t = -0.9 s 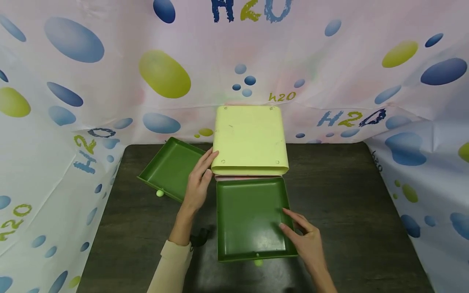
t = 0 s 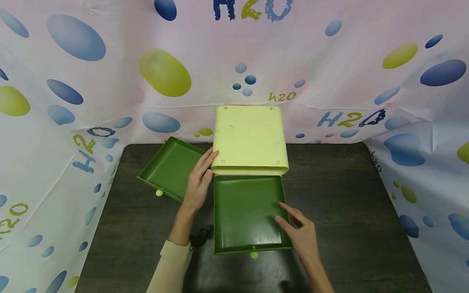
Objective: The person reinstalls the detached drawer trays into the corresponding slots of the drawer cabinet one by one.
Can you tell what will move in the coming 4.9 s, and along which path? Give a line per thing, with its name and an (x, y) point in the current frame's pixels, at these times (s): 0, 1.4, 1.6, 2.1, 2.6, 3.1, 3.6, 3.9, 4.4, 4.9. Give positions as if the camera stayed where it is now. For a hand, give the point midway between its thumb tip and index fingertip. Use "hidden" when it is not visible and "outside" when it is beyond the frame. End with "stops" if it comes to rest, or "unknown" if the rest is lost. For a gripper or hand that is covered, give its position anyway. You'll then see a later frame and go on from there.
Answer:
green drawer tray with knob: (251, 213) (251, 203) (251, 201) (248, 199) (247, 197) (248, 195) (248, 192) (248, 189) (248, 187) (248, 184)
right hand: (277, 210) (277, 203) (276, 201) (276, 201) (275, 203) (275, 198) (276, 195) (277, 194) (278, 196) (278, 181)

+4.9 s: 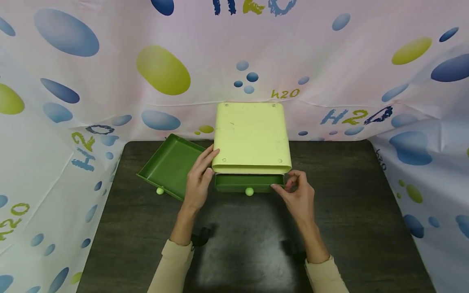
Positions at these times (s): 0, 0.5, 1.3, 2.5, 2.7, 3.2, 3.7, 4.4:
left hand: (214, 159) (214, 158) (214, 159) (205, 153) (204, 157) (199, 159) (193, 159) (180, 154)
right hand: (281, 181) (280, 176) (278, 173) (289, 159) stops

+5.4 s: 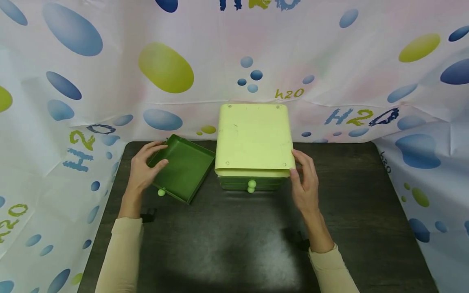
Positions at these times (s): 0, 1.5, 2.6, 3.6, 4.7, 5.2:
left hand: (167, 153) (152, 156) (153, 161) (154, 161) (144, 174) (143, 178)

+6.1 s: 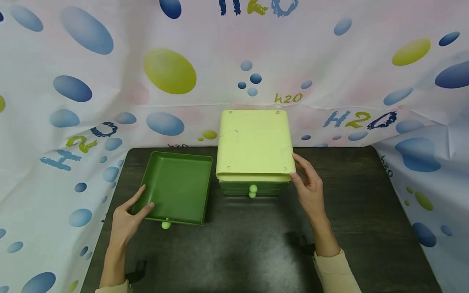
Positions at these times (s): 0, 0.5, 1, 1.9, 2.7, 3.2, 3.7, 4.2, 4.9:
green drawer tray with knob: (177, 188) (178, 195) (177, 206) (180, 220) (190, 225) (205, 226) (219, 229) (232, 229) (240, 229)
left hand: (146, 194) (149, 201) (146, 209) (145, 223) (155, 227) (172, 232) (186, 234) (199, 238) (208, 237)

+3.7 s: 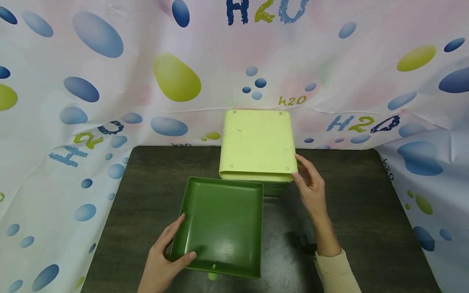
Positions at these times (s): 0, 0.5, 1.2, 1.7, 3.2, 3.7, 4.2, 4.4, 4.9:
green drawer tray with knob: (221, 227) (234, 228) (242, 228) (253, 226) (259, 213) (262, 207) (262, 201) (261, 198) (260, 196)
left hand: (189, 231) (202, 235) (211, 234) (222, 233) (230, 222) (233, 221) (234, 213) (233, 209) (232, 205)

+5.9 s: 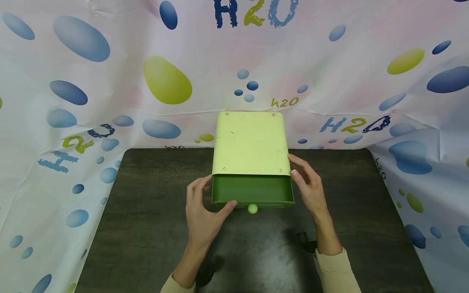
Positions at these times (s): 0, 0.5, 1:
left hand: (224, 189) (222, 174) (216, 166)

